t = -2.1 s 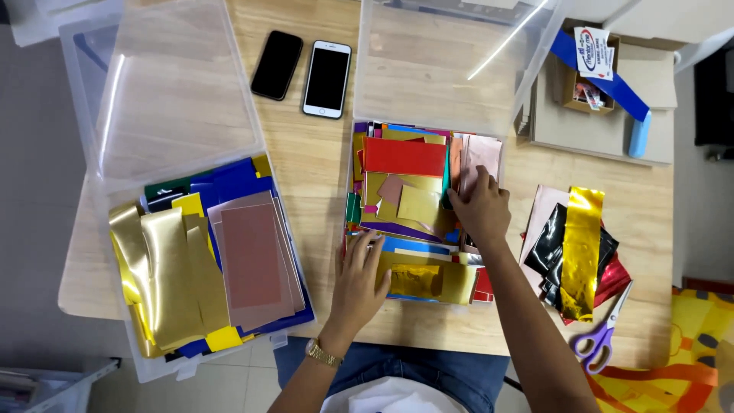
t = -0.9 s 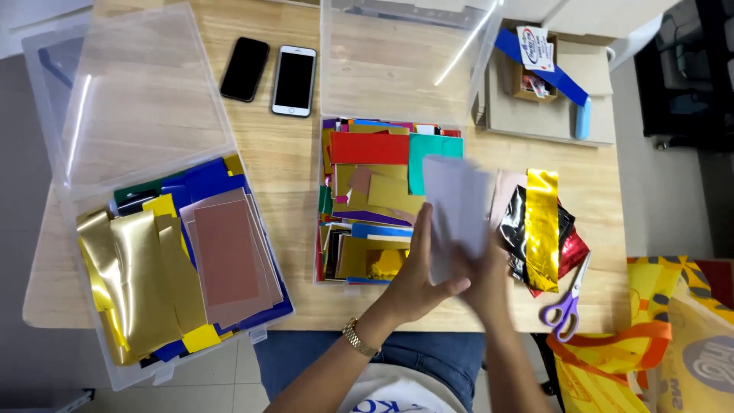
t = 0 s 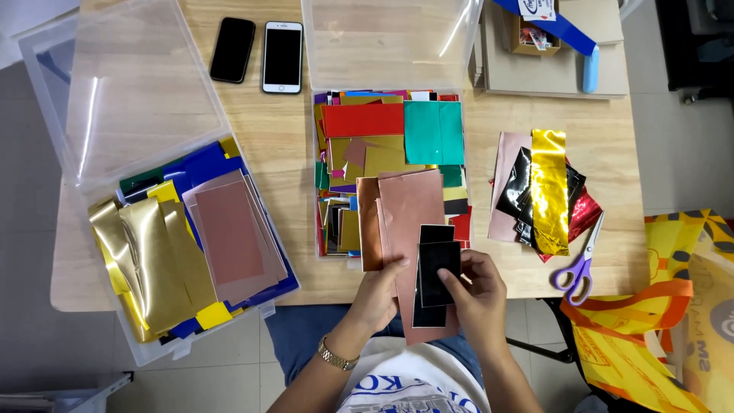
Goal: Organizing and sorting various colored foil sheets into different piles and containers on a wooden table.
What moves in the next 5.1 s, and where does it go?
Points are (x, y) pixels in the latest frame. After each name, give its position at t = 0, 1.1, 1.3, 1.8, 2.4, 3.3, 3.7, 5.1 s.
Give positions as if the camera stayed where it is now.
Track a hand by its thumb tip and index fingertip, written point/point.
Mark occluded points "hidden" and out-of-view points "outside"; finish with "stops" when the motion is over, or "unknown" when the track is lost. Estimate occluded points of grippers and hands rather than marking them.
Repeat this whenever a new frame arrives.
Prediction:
black foil pieces: (436, 273) (461, 224) (457, 211) (440, 200) (440, 179) (486, 229) (473, 238) (473, 238)
long rose-pink foil sheet: (411, 235) (317, 251) (314, 257) (297, 244) (309, 236) (322, 248) (407, 260) (473, 259)
bunch of small rose-pink foil sheets: hidden hidden hidden hidden hidden (276, 209) (370, 221) (405, 240)
copper foil sheet: (368, 224) (258, 242) (261, 251) (243, 241) (266, 222) (256, 235) (349, 229) (367, 234)
clear plastic case of small foil scraps: (392, 174) (392, 174) (388, 172) (375, 173) (375, 174) (365, 169) stops
left hand: (409, 259)/(411, 243) (311, 258)/(301, 247) (306, 262)/(297, 255) (293, 250)/(282, 243) (303, 238)/(300, 242) (301, 262)/(292, 241) (394, 260)/(378, 238) (403, 260)/(386, 240)
right hand: (443, 273)/(457, 259) (463, 215)/(468, 192) (459, 203)/(460, 183) (442, 188)/(440, 174) (440, 165)/(437, 153) (490, 216)/(492, 200) (437, 250)/(444, 232) (486, 259)/(490, 253)

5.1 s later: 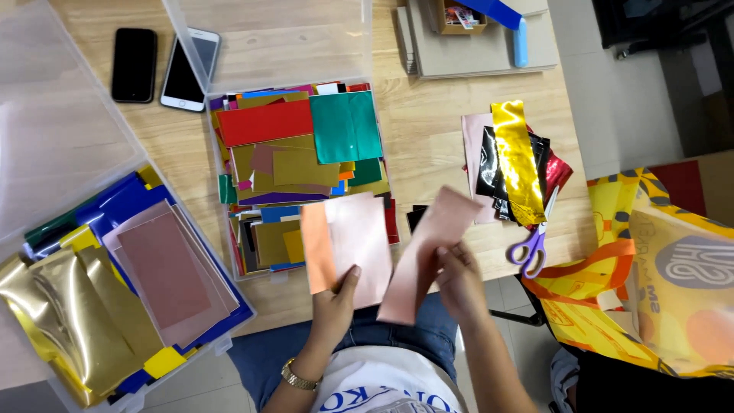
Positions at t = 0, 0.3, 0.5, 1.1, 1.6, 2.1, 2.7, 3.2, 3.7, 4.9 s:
long rose-pink foil sheet: (428, 255) (482, 231) (472, 225) (473, 197) stops
bunch of small rose-pink foil sheets: (357, 247) (362, 249) (377, 254) (420, 249) (453, 243) (472, 242) (474, 208) (474, 208) (474, 208) hidden
copper foil sheet: (318, 245) (314, 243) (322, 246) (340, 245) (344, 241) (361, 249) (487, 234) (475, 248) (452, 245) (452, 245)
small pale gold foil sheet: hidden hidden hidden hidden (356, 287) (327, 223) (361, 236) (406, 242) (473, 240) (466, 253)
long shiny gold foil strip: (517, 162) (517, 162) (517, 162) (517, 162) (517, 162) (517, 162) (517, 162) (517, 162) (517, 162) (485, 213)
left hand: (356, 269)/(338, 249) (357, 272)/(351, 261) (370, 275)/(354, 260) (364, 270)/(356, 252) (339, 261)/(339, 242) (354, 267)/(356, 247) (381, 260)/(368, 241) (415, 266)/(387, 223) (468, 287)/(476, 266) (329, 237)/(333, 224)
right hand: (441, 251)/(444, 245) (493, 226)/(499, 209) (454, 229)/(469, 210) (436, 253)/(431, 243) (464, 252)/(468, 241) (483, 241)/(504, 222) (498, 245)/(499, 238) (490, 245)/(506, 243) (494, 237)/(506, 231) (499, 278)/(495, 267)

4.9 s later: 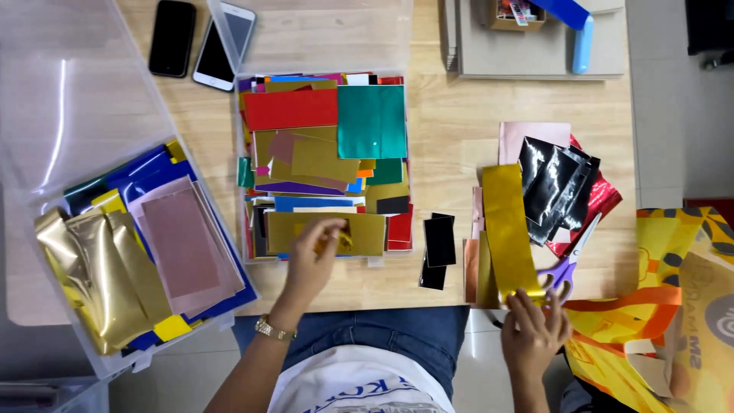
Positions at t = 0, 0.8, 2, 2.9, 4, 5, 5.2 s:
teal foil sheet: (372, 122) (368, 117) (384, 91) (420, 160) (367, 269) (381, 287) (392, 295)
purple-handled scissors: (564, 270) (564, 270) (564, 270) (564, 270) (562, 281) (412, 346) (420, 344)
long red foil strip: (291, 109) (291, 109) (309, 78) (343, 87) stops
left hand: (338, 236)/(344, 223) (262, 242)/(262, 222) (280, 231)/(287, 211) (286, 226)/(311, 195) (358, 280)/(322, 200) (373, 298)/(372, 238) (385, 308)/(386, 247)
right hand: (515, 304)/(513, 291) (340, 163)/(363, 118) (410, 79)/(405, 75) (434, 256)/(447, 269) (553, 292)/(571, 290) (403, 384)/(394, 370) (404, 370)/(397, 360)

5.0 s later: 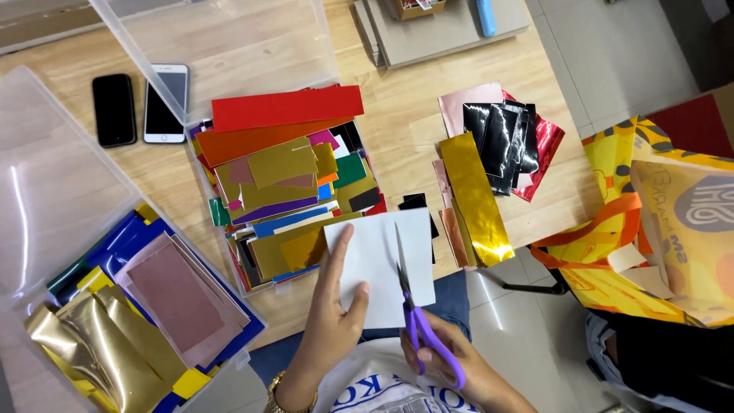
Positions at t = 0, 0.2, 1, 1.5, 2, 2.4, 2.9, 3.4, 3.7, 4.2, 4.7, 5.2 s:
teal foil sheet: (369, 270) (381, 275) (397, 269) (391, 256) (390, 262) (383, 259) (248, 249) (322, 275) (291, 296) (282, 296) (332, 294) (381, 252)
narrow teal foil strip with white back: hidden hidden hidden hidden hidden (418, 250) (416, 254) (412, 252) (417, 243) (420, 217) stops
purple-handled scissors: (414, 315) (422, 310) (436, 300) (426, 278) (421, 270) (434, 269) (558, 208) (538, 206) stops
left hand: (366, 282)/(347, 229) (380, 288)/(363, 234) (395, 286)/(381, 231) (390, 270)/(381, 223) (388, 275)/(380, 229) (381, 274)/(368, 224) (250, 261)/(230, 252) (304, 293)/(305, 298) (283, 312)/(276, 320) (271, 321)/(272, 320) (334, 313)/(333, 316) (265, 304)/(268, 299)
right hand: (415, 350)/(406, 343) (414, 338)/(407, 334) (424, 329)/(413, 301) (416, 301)/(406, 285) (414, 286)/(401, 281) (426, 283)/(425, 269) (554, 220)/(563, 210) (408, 262)/(423, 215) (412, 251)/(419, 223) (433, 245)/(414, 230) (382, 284)/(370, 283) (398, 271)/(396, 268)

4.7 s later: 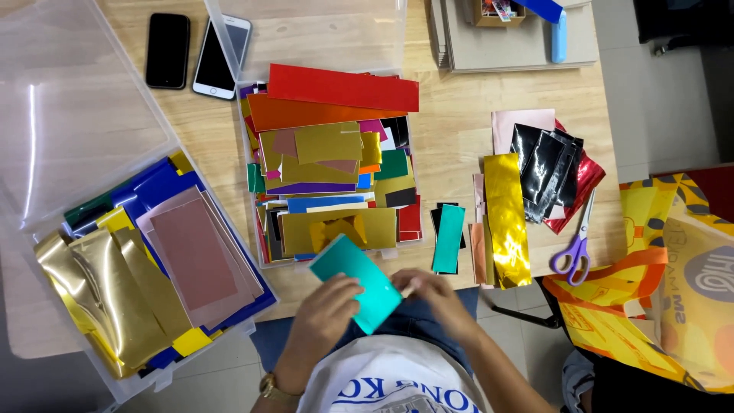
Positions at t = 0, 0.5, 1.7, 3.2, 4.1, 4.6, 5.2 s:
teal foil sheet: (357, 283) (406, 252) (386, 167) stops
long red foil strip: (343, 88) (343, 88) (330, 82) (210, 241) (256, 78) (312, 93) (314, 109)
long orange foil strip: (317, 112) (317, 112) (317, 112) (132, 207) (331, 10) (393, 92) (398, 101)
shiny dark red foil rectangle: hidden hidden hidden (299, 119) (499, 122) (471, 149) (377, 191)
stack of multicolored foil scraps: hidden hidden hidden (296, 93) (536, 114) (500, 160) (361, 248)
left hand: (360, 303)/(358, 306) (293, 280)/(299, 275) (276, 176)/(274, 161) (216, 234)/(221, 226) (242, 95)/(258, 67) (358, 115)/(359, 81) (352, 235)/(362, 215)
right hand: (408, 284)/(394, 281) (422, 274)/(419, 271) (372, 136)/(361, 85) (318, 114)/(310, 86) (497, 148)/(502, 148) (470, 180)/(473, 173) (407, 217)/(399, 213)

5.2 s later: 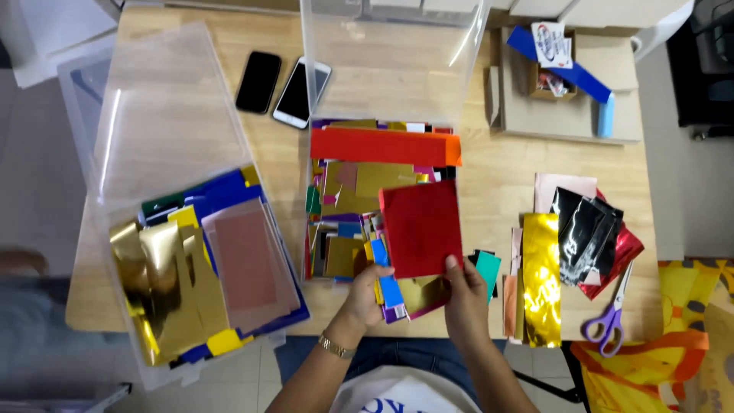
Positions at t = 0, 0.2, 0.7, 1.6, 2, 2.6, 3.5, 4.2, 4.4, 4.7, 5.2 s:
shiny dark red foil rectangle: (422, 229) (465, 231) (466, 254) (378, 303) (388, 316) (401, 315) (464, 263) (453, 221) (452, 194) (496, 183) (411, 141)
stack of multicolored foil scraps: (399, 281) (404, 273) (410, 280) (375, 316) (382, 309) (400, 311) (400, 304) (298, 309) (269, 321) (280, 315) (273, 307)
small matte gold foil rectangle: (425, 293) (414, 276) (419, 285) (481, 283) (459, 296) (457, 282) (402, 320) (299, 322) (272, 335) (282, 327) (276, 320)
left hand: (393, 267)/(403, 250) (390, 276)/(394, 258) (400, 280)/(400, 259) (378, 310)/(374, 283) (387, 323)/(386, 292) (402, 325)/(405, 312) (402, 315)/(398, 288) (295, 314)/(284, 292) (265, 324)/(253, 307) (273, 318)/(266, 304) (267, 305)/(258, 299)
right hand: (449, 259)/(440, 254) (481, 267)/(479, 264) (489, 291)/(498, 291) (503, 282)/(509, 269) (474, 302)/(457, 299) (443, 300)/(442, 298) (484, 283)/(486, 294) (468, 234)/(475, 214) (466, 210)/(474, 190) (502, 204)/(517, 183) (435, 152)/(424, 125)

